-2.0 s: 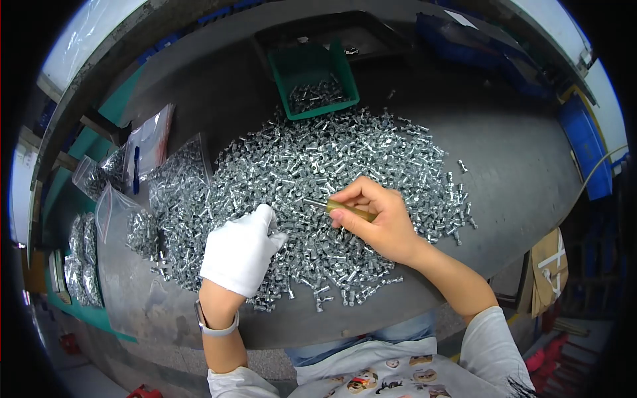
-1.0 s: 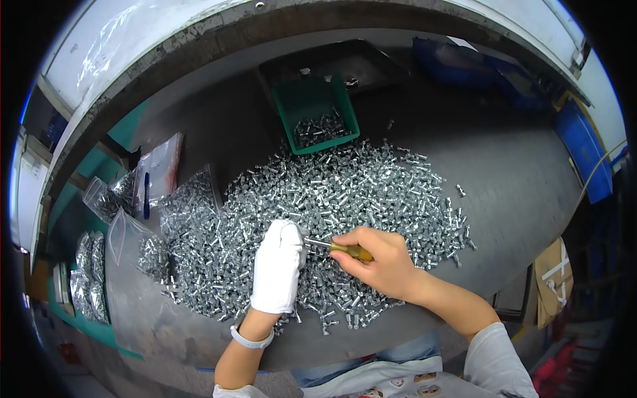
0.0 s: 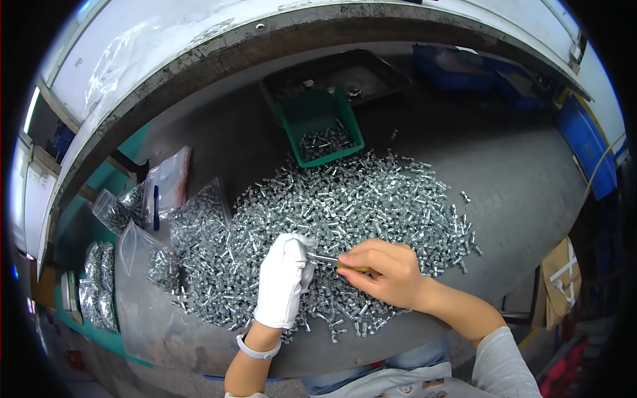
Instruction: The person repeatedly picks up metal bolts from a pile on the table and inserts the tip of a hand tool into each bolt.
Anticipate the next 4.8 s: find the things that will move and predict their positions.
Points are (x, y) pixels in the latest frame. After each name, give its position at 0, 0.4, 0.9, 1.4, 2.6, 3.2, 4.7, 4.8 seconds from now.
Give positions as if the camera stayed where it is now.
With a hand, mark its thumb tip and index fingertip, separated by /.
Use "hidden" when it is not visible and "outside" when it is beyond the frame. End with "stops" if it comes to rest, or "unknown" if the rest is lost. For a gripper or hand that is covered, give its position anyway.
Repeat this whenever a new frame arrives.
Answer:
yellow-handled hand tool: (343, 264) (345, 265) (345, 263) (346, 262) (334, 264) (355, 253) (360, 222) (359, 222)
left hand: (295, 238)/(311, 244) (297, 236)/(309, 242) (297, 238)/(309, 243) (301, 239)/(310, 244) (301, 242)/(304, 236) (252, 222)/(271, 222) (238, 220)/(244, 212) (248, 232)/(247, 221)
right hand: (342, 271)/(344, 260) (342, 273)/(344, 261) (342, 270)/(343, 256) (341, 266)/(340, 253) (345, 274)/(344, 263) (349, 258)/(353, 248) (360, 223)/(360, 220) (360, 224)/(359, 219)

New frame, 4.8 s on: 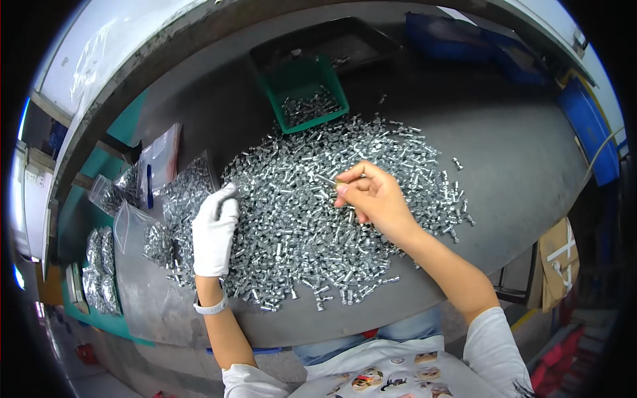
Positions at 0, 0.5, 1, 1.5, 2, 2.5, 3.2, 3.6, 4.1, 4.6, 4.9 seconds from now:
yellow-handled hand tool: (339, 185) (335, 191) (323, 228) (320, 230) (321, 225) (319, 227) (319, 232) (322, 226) (318, 233) (321, 225) (320, 227)
silver metal bolt: hidden hidden hidden hidden hidden hidden (264, 216) (284, 219) (285, 230) hidden hidden
left hand: (232, 200)/(231, 189) (251, 214)/(251, 200) (270, 213)/(276, 209) (280, 218)/(280, 209) (198, 194)/(221, 195) (265, 214)/(252, 207) (250, 205)/(266, 205) (270, 212)/(282, 207) (272, 219)/(283, 207) (235, 199)/(238, 196) (255, 208)/(252, 201)
right hand: (339, 187)/(340, 182) (334, 196)/(335, 188) (318, 237)/(316, 222) (319, 238)/(318, 226) (317, 232)/(317, 219) (315, 235)/(315, 222) (316, 239)/(313, 225) (317, 234)/(318, 218) (316, 241)/(314, 226) (317, 232)/(317, 219) (315, 235)/(316, 222)

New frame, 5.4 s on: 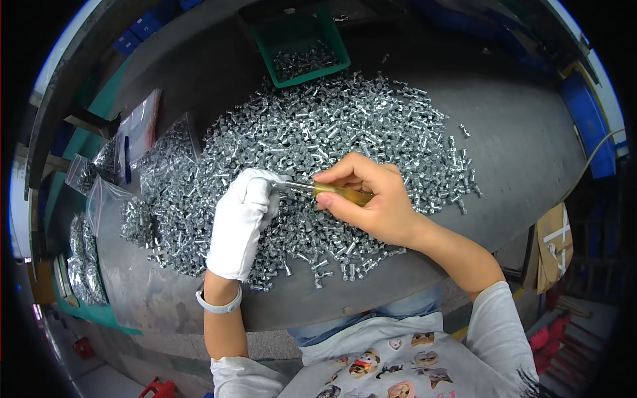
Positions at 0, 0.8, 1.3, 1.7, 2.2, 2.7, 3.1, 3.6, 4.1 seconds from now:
yellow-handled hand tool: (324, 190) (321, 200) (312, 195) (318, 179) (320, 183) (325, 189) (321, 192) (319, 199) (318, 199)
silver metal bolt: (280, 184) (282, 199) (262, 187) hidden hidden hidden hidden hidden hidden
silver metal bolt: hidden hidden hidden hidden (255, 185) (289, 186) (291, 188) hidden hidden
left hand: (261, 173)/(281, 182) (270, 183)/(276, 160) (239, 166)/(240, 138) (190, 157)/(207, 168) (268, 186)/(259, 178) (284, 189)/(280, 173) (282, 189)/(283, 175) (174, 157)/(199, 150) (230, 189)/(234, 173)
right hand: (319, 199)/(320, 181) (315, 209)/(315, 198) (313, 202)/(310, 192) (325, 184)/(316, 177) (319, 191)/(314, 178) (323, 195)/(322, 182) (320, 198)/(322, 187) (318, 208)/(316, 196) (318, 208)/(316, 195)

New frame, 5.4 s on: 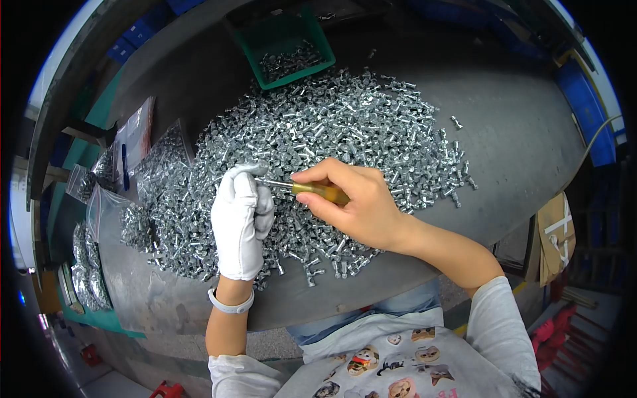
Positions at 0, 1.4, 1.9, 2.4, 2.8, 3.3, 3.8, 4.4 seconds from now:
yellow-handled hand tool: (304, 189) (302, 195) (303, 191) (320, 164) (336, 139) (322, 153) (319, 168) (336, 134)
silver metal bolt: hidden hidden hidden hidden hidden hidden (277, 161) (303, 125)
left hand: (241, 172)/(261, 167) (216, 169)/(209, 177) (146, 164)/(161, 164) (239, 28)/(234, 23) (227, 88)/(224, 78) (223, 154)/(229, 137) (267, 173)/(282, 142) (287, 124)/(299, 114)
right hand: (300, 199)/(300, 179) (300, 204)/(297, 190) (300, 201)/(297, 185) (317, 171)/(311, 159) (335, 145)/(326, 132) (320, 160)/(316, 148) (314, 175)/(311, 158) (344, 134)/(334, 137)

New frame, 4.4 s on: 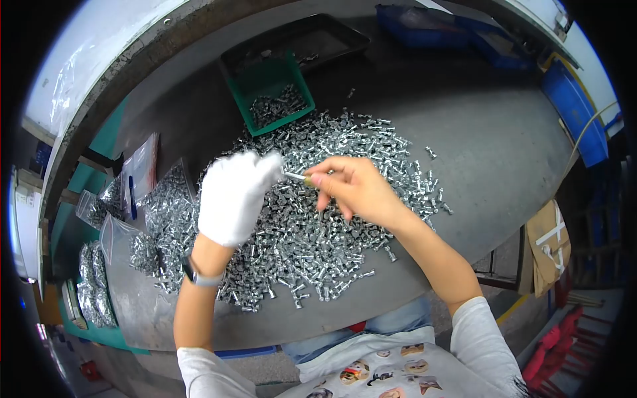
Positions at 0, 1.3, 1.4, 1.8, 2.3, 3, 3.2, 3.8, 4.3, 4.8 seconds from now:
yellow-handled hand tool: (310, 179) (319, 178) (317, 180) (313, 185) (334, 157) (373, 287) (364, 312) (346, 311) (346, 319) (343, 321)
silver metal bolt: hidden hidden hidden hidden hidden (301, 297) (299, 302) (312, 311) (318, 321) (315, 323)
left hand: (269, 173)/(277, 164) (280, 178)/(281, 167) (281, 181)/(285, 169) (276, 182)/(287, 170) (277, 155)/(274, 138) (303, 306)/(294, 291) (304, 304)/(294, 294) (315, 314)/(302, 306) (317, 323)/(308, 316) (317, 325)/(305, 318)
right hand: (314, 179)/(309, 181) (317, 184)/(312, 172) (317, 187)/(313, 176) (317, 188)/(314, 183) (331, 164)/(330, 152) (368, 294)/(366, 277) (360, 316)/(358, 303) (347, 317)/(340, 303) (351, 322)/(343, 317) (346, 327)/(337, 314)

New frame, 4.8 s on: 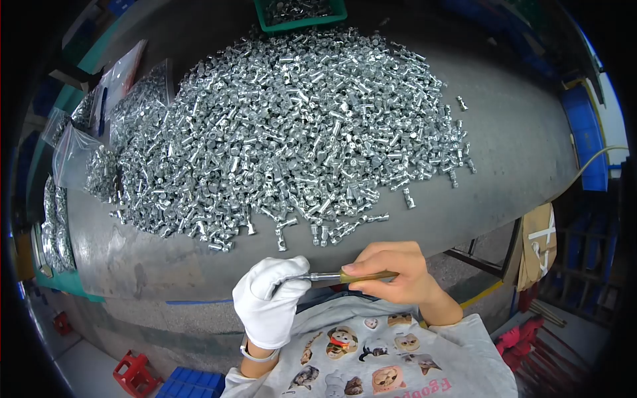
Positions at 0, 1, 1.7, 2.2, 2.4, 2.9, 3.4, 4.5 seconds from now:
yellow-handled hand tool: (348, 277) (375, 252) (348, 266) (347, 283) (341, 288) (342, 285) (383, 264) (362, 271)
silver metal bolt: (281, 240) (281, 240) (293, 261) (302, 283) (301, 284) (304, 282) hidden hidden
left hand: (310, 278)/(296, 268) (241, 261)/(246, 247) (293, 262)/(283, 252) (304, 270)/(296, 271) (281, 265)/(286, 268) (292, 264)/(290, 280) (212, 234)/(253, 232) (304, 236)/(303, 234)
right hand: (351, 286)/(342, 267) (371, 263)/(369, 242) (350, 278)/(346, 254) (353, 289)/(347, 275) (348, 294)/(343, 280) (344, 294)/(337, 276) (381, 275)/(379, 256) (360, 280)/(358, 258)

